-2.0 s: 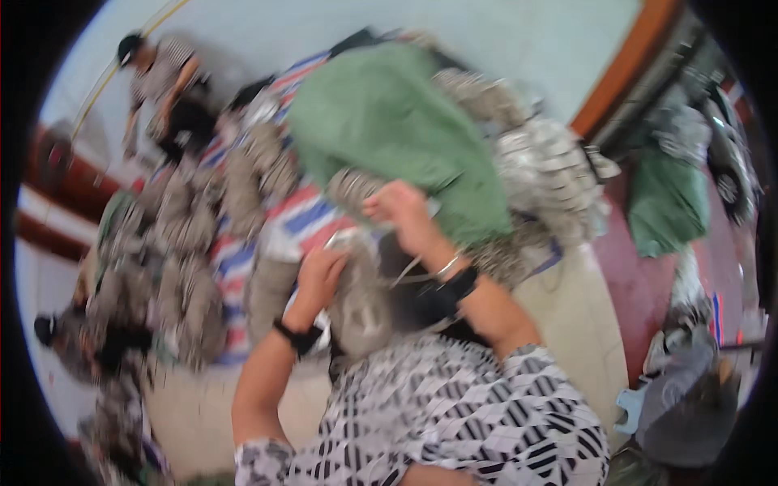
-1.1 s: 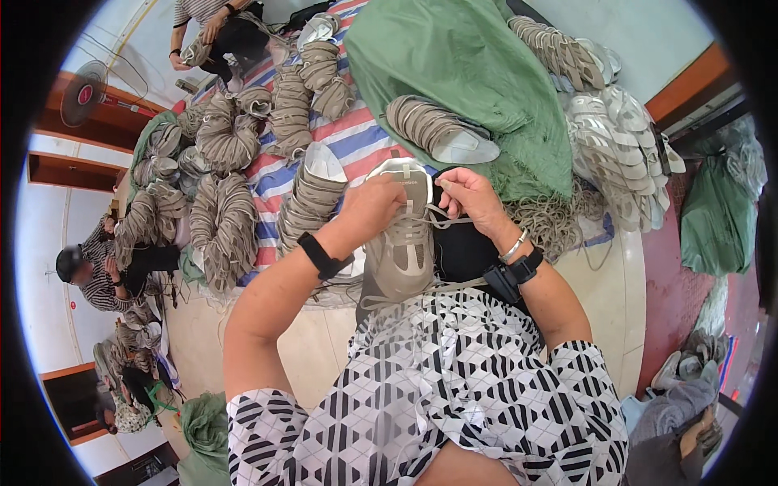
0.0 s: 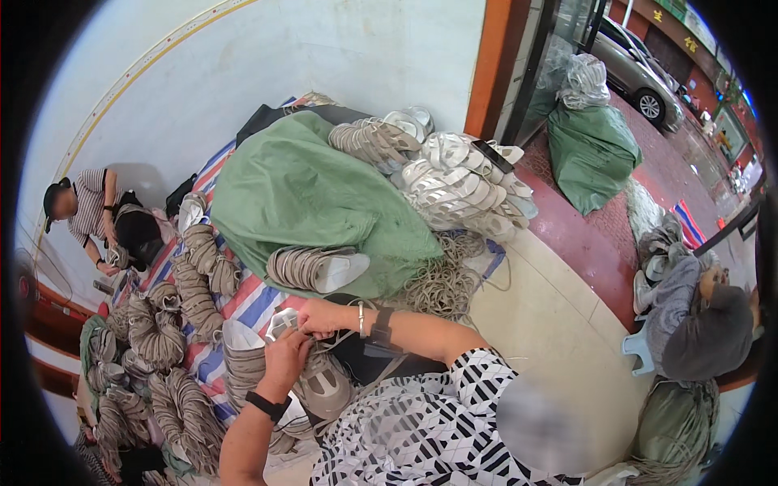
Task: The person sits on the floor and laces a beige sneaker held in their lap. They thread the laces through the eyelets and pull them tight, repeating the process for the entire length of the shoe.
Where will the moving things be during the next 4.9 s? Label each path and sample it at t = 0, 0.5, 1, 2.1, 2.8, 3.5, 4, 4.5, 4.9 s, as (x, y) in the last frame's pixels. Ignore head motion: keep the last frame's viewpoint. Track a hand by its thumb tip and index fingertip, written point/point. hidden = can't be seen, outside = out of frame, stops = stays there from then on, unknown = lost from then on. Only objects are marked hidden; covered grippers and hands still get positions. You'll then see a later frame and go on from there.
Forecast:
beige sneaker upper: (311, 368) (324, 366) (331, 366) (325, 366) (324, 365) (322, 368) (319, 368) stops
left hand: (314, 347)/(310, 342) (318, 346)/(313, 336) (298, 349)/(293, 347) (302, 358)/(303, 368) (172, 402)/(176, 400) (303, 354)/(297, 348) (290, 366)/(285, 361) (287, 348)/(283, 344) (291, 367)/(285, 365)
right hand: (302, 334)/(306, 337) (319, 336)/(322, 336) (311, 339)/(315, 336) (327, 341)/(339, 335) (473, 226)/(475, 235) (333, 320)/(330, 320) (331, 330)/(330, 329) (330, 338)/(332, 336) (344, 306)/(343, 298)

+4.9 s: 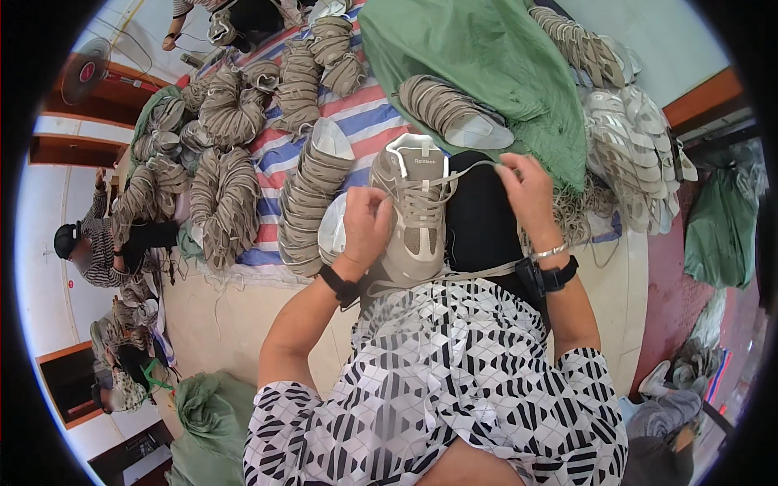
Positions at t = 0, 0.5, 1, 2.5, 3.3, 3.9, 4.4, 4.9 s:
beige shoelace: (428, 191) (418, 193) (411, 187) (413, 195) (413, 199) (416, 201) (420, 185) (452, 186)
left hand: (388, 202)/(382, 196) (358, 168)/(360, 160) (258, 170)/(254, 159) (371, 187)/(379, 194) (387, 188)/(383, 197) (383, 188)/(393, 175) (394, 189)/(401, 182) (432, 190)/(435, 182)
right hand: (492, 174)/(494, 166) (458, 220)/(459, 207) (471, 177)/(463, 173) (446, 184)/(448, 182) (446, 190)/(445, 192) (433, 185)/(431, 180) (440, 185)/(442, 183) (471, 138)/(466, 141)

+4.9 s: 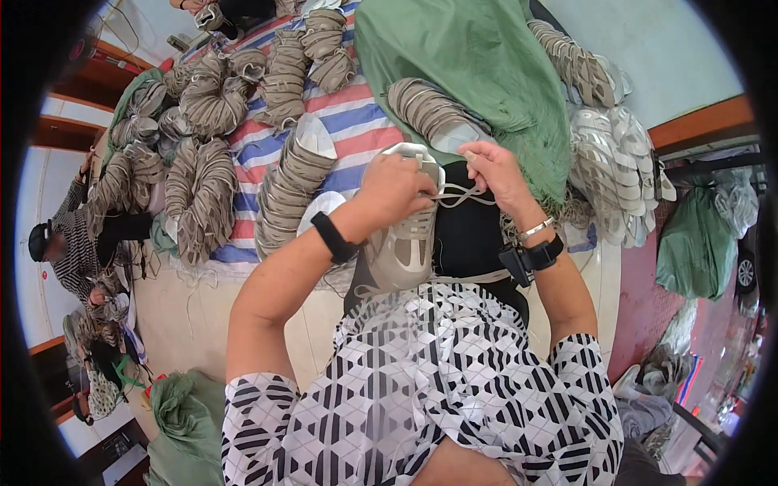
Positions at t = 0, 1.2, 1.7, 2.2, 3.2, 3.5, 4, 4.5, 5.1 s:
beige shoelace: (445, 197) (463, 181) (421, 204) (404, 205) (506, 201) (443, 195) (399, 197) (405, 201) (405, 204)
left hand: (425, 200)/(428, 191) (428, 214)/(429, 206) (379, 195)/(386, 184) (385, 197)/(382, 185) (461, 195)/(480, 188) (283, 134)/(286, 148) (202, 182)/(206, 176) (362, 186)/(368, 183) (380, 192)/(375, 199)

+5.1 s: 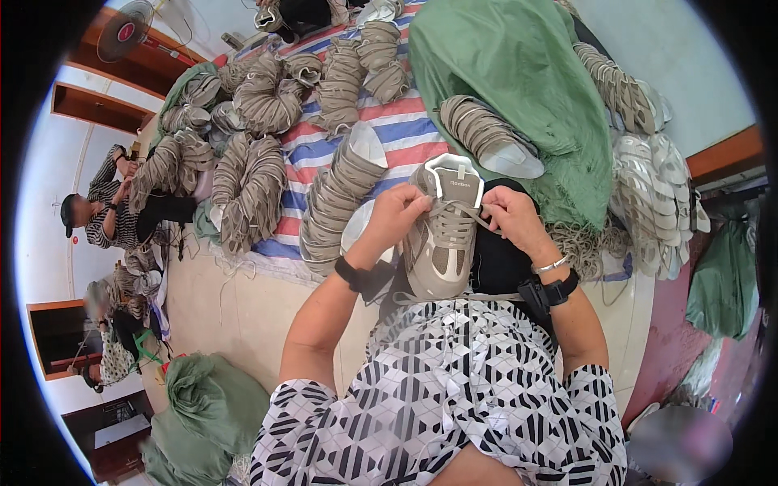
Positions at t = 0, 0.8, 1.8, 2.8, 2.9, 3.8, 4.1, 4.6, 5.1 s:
beige sneaker upper: (442, 228) (444, 234) (431, 257) (437, 230) (436, 230) (441, 227) (435, 227) (436, 227) (443, 229)
beige shoelace: (451, 214) (457, 217) (447, 229) (449, 207) (449, 207) (453, 213) stops
left hand: (428, 200)/(423, 207) (431, 203)/(435, 190) (464, 178)/(475, 202) (296, 154)/(305, 152) (293, 154)/(302, 152) (424, 211)/(422, 201) (383, 179)/(388, 176) (417, 174)/(417, 164) (425, 197)/(419, 201)
right hand: (488, 207)/(484, 206) (486, 203)/(489, 200) (507, 187)/(500, 197) (497, 193)/(495, 196) (496, 196)/(494, 199) (489, 201)/(487, 198) (483, 199)/(480, 188) (474, 179)/(477, 183) (463, 174)/(464, 173)

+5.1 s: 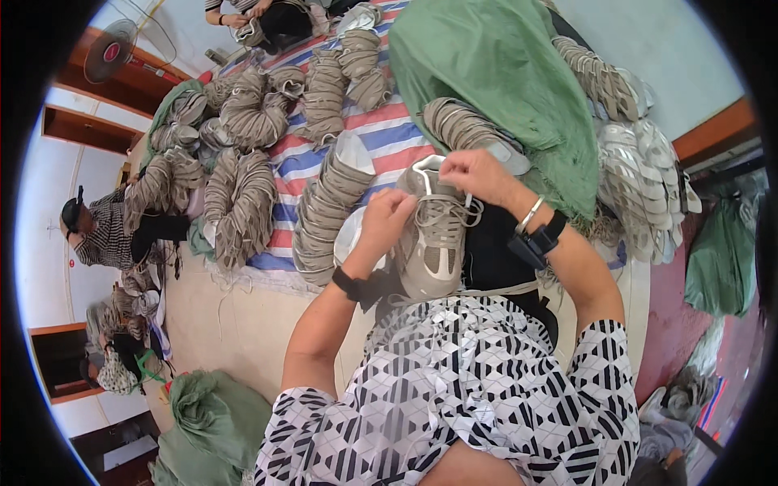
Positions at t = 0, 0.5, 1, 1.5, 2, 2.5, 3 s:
beige sneaker upper: (433, 231) (432, 229) (429, 232) (432, 230) (405, 232) (353, 218) (429, 227)
beige shoelace: (442, 211) (439, 215) (437, 214) (446, 209) (408, 220) (318, 198) (429, 215)
beige sneaker upper: hidden hidden hidden hidden hidden (412, 246) (396, 271)
left hand: (412, 200)/(407, 205) (415, 195)/(409, 202) (424, 188)/(415, 199) (418, 188)/(415, 205) (380, 168)/(389, 178) (323, 189)/(341, 180) (371, 166)/(399, 166)
right hand: (448, 176)/(449, 174) (435, 194)/(426, 186) (433, 192)/(431, 190) (497, 171)/(502, 171) (446, 207)/(448, 210) (449, 196)/(439, 198) (435, 158)/(421, 164)

